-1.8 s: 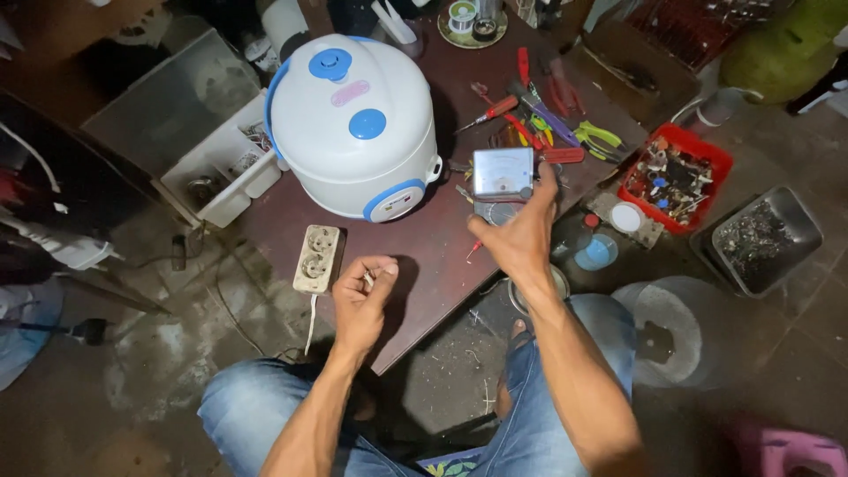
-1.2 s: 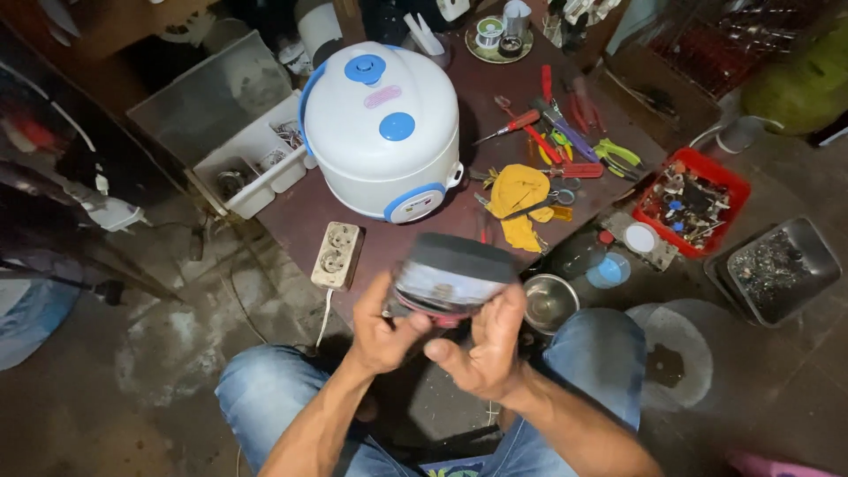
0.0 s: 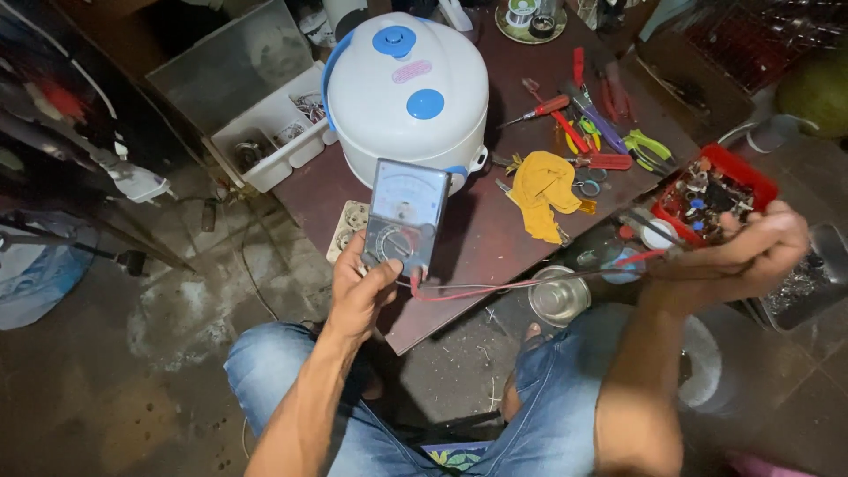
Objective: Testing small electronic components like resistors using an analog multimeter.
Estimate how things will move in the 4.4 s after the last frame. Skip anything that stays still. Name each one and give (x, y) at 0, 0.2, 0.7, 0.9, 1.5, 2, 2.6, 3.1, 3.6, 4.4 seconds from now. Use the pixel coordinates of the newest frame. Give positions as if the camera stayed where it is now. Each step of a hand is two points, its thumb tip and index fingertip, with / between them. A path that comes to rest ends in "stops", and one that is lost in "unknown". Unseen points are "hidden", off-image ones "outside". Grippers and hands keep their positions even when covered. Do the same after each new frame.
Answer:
analog multimeter: (403, 219) (345, 239) (177, 249) (382, 257) (449, 268) (437, 270) stops
red and black test probes: (656, 241) (663, 227) (674, 203) (734, 183) (577, 158) (449, 242) (416, 261) (453, 247) (435, 258) (426, 266)
white-sleeved component: hidden hidden hidden hidden hidden (410, 251) (400, 259) (391, 266) (399, 269) (399, 276)
left hand: (395, 270)/(392, 234) (370, 287)/(355, 243) (237, 291)/(249, 271) (371, 302)/(381, 268) (428, 295)/(426, 272) (427, 259)/(430, 223) (433, 264)/(441, 250) (373, 240)/(389, 213) (393, 249)/(408, 236) (396, 249)/(414, 244)
right hand: (780, 231)/(765, 208) (787, 211)/(743, 211) (752, 208)/(721, 214) (787, 207)/(754, 178) (603, 193)/(607, 168) (481, 268)/(463, 260) (437, 290)/(445, 231) (453, 268)/(449, 249) (450, 271)/(438, 262) (441, 277)/(425, 266)

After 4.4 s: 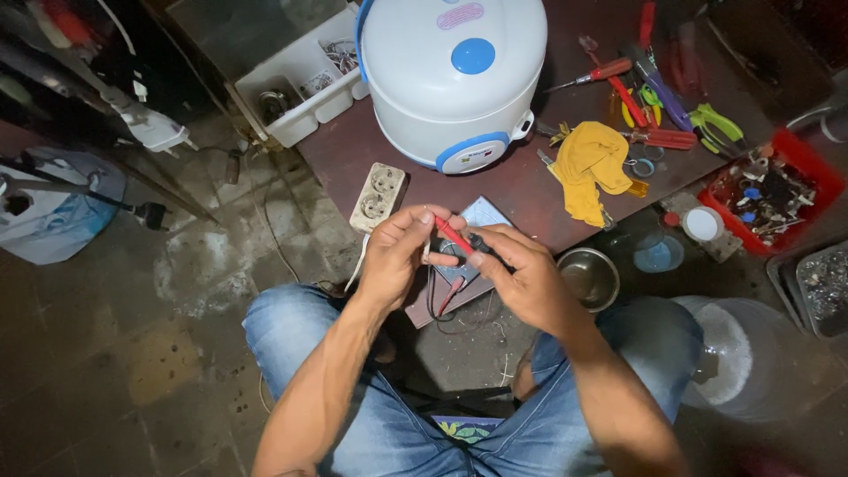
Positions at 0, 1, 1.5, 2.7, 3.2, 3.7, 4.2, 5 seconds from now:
red and black test probes: (458, 238) (464, 318) (440, 249) (444, 249) (447, 248) (450, 247) (435, 259) (495, 196)
white-sleeved component: (427, 245) (413, 245) (407, 244) (418, 249) (419, 247) (424, 245) (406, 263) (473, 192)
left hand: (426, 215)/(446, 211) (462, 297)/(469, 310) (397, 214)/(412, 209) (402, 223)/(416, 217) (401, 222)/(414, 214) (405, 226)/(423, 216) (393, 232)/(412, 224) (323, 96)/(347, 101)
right hand: (475, 252)/(459, 239) (489, 295)/(477, 287) (473, 301)/(458, 287) (438, 282)/(434, 266) (440, 281)/(430, 269) (440, 292)/(440, 267) (462, 291)/(473, 271) (471, 219)/(475, 230)

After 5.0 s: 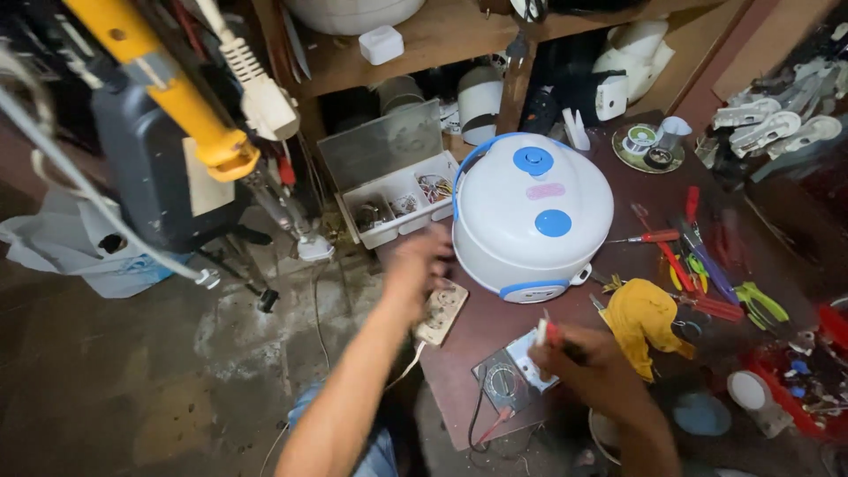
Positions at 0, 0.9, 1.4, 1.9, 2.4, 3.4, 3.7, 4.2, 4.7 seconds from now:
red and black test probes: (559, 339) (577, 325) (576, 327) (578, 332) (578, 330) (585, 335) (581, 338) (575, 335) (572, 335)
white-sleeved component: (541, 331) (562, 320) (562, 321) (563, 326) (562, 324) (566, 330) (561, 331) (558, 330) (555, 330)
left hand: (432, 234)/(447, 238) (392, 226)/(399, 223) (393, 225)/(409, 225) (392, 228)/(399, 224) (384, 218)/(401, 222) (401, 193)/(395, 198) (400, 200)/(399, 199) (405, 197)/(405, 188) (371, 162)/(371, 160)
right hand: (536, 354)/(538, 364) (561, 336)/(551, 344) (560, 338)/(553, 347) (561, 343)/(556, 353) (561, 341)/(554, 353) (566, 348)/(561, 353) (561, 349)/(558, 355) (554, 348)/(556, 358) (554, 349)/(555, 359)

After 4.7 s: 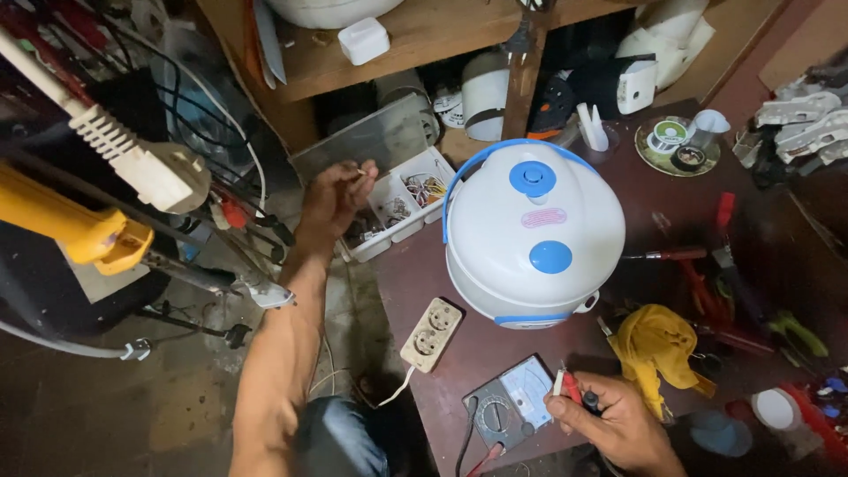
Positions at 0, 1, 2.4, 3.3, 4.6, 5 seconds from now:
red and black test probes: (578, 391) (566, 394) (587, 410) (599, 400) (556, 412) (631, 382)
white-sleeved component: (558, 383) (546, 386) (571, 395) (514, 404) (546, 457) (602, 413)
small component with wire leads: (360, 172) hidden hidden hidden (508, 358) (531, 365)
left hand: (352, 173)/(352, 171) (391, 195)/(390, 202) (530, 381)/(537, 375) (527, 378)/(528, 375) (498, 373)/(501, 377) (523, 380)/(527, 373)
right hand: (556, 407)/(557, 418) (544, 410)/(549, 417) (555, 411)/(564, 432) (566, 402)/(566, 400) (538, 431)/(558, 447) (608, 397)/(622, 418)

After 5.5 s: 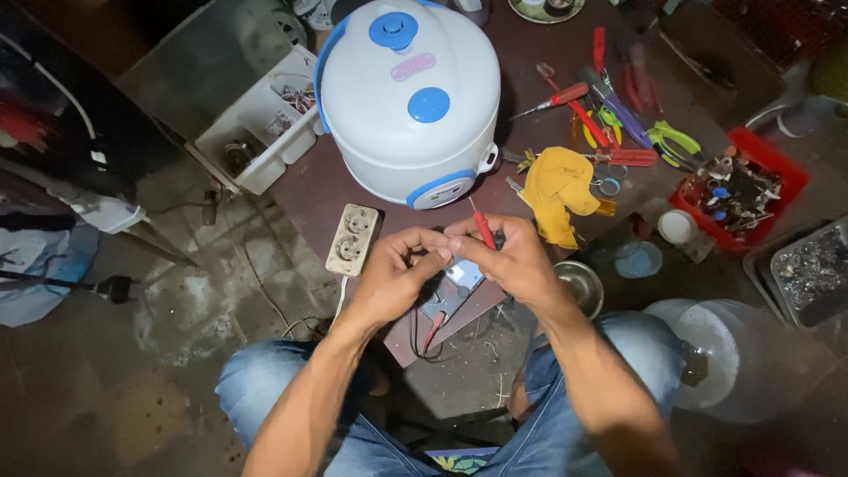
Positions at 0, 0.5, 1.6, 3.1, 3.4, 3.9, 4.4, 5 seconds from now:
red and black test probes: (488, 233) (488, 226) (488, 249) (485, 273) (471, 294) (470, 301) (471, 306) (475, 307)
small component with wire leads: (448, 242) (448, 239) (446, 238) (426, 247) (424, 247) (435, 248) (432, 252) (431, 255)
left hand: (451, 254)/(452, 246) (440, 243)/(445, 242) (439, 245)/(438, 242) (443, 259)/(432, 234) (443, 258)/(420, 232) (451, 263)/(424, 231) (452, 267)/(426, 235) (454, 266)/(429, 237)
right hand: (450, 245)/(450, 235) (457, 242)/(456, 234) (452, 258)/(450, 255) (449, 256)/(460, 270) (489, 226)/(458, 253) (464, 275)/(459, 253) stops

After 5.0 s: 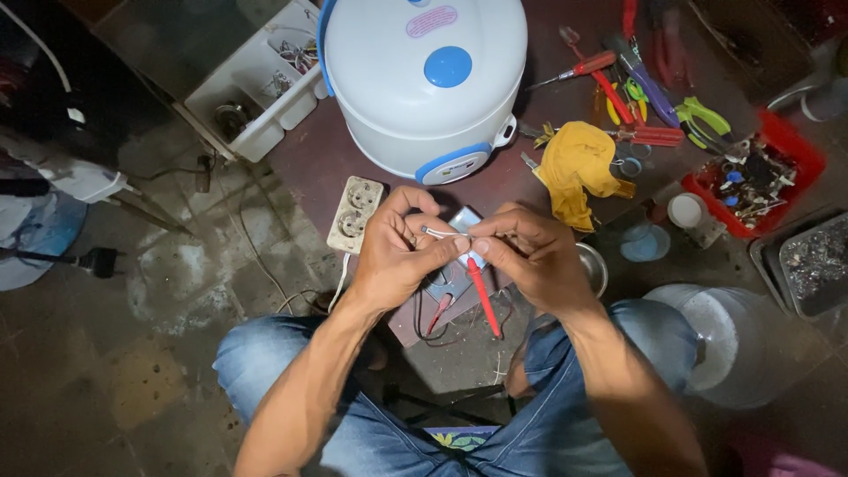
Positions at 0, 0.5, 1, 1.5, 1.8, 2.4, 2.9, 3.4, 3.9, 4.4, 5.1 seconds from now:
red and black test probes: (484, 289) (485, 289) (537, 236) (561, 203) (547, 199) (494, 253) (518, 245) (503, 240) (493, 244) (490, 235) (485, 231)
small component with wire leads: (444, 233) (447, 232) (461, 204) (521, 195) (519, 211) (521, 207) (521, 207) (521, 207) (521, 207) (521, 207) hidden
small component with wire leads: hidden hidden hidden (426, 233) (426, 225) (445, 239) (455, 229) (459, 236) (461, 243) (460, 233) (449, 228)
left hand: (463, 244)/(436, 212) (464, 244)/(438, 212) (447, 209)/(443, 196) (392, 175)/(447, 190) (376, 176)/(433, 173) (459, 232)/(462, 177) (454, 233)/(448, 213) (454, 239)/(444, 199) (466, 252)/(456, 223) (459, 238)/(460, 229) (440, 218)/(441, 214)
right hand: (474, 248)/(471, 237) (478, 244)/(473, 231) (504, 230)/(499, 230) (523, 208)/(542, 223) (523, 207)/(538, 210) (453, 249)/(456, 244) (486, 240)/(480, 221) (485, 245)/(482, 218) (489, 241)/(481, 223) (486, 241)/(480, 220) (507, 250)/(492, 222)

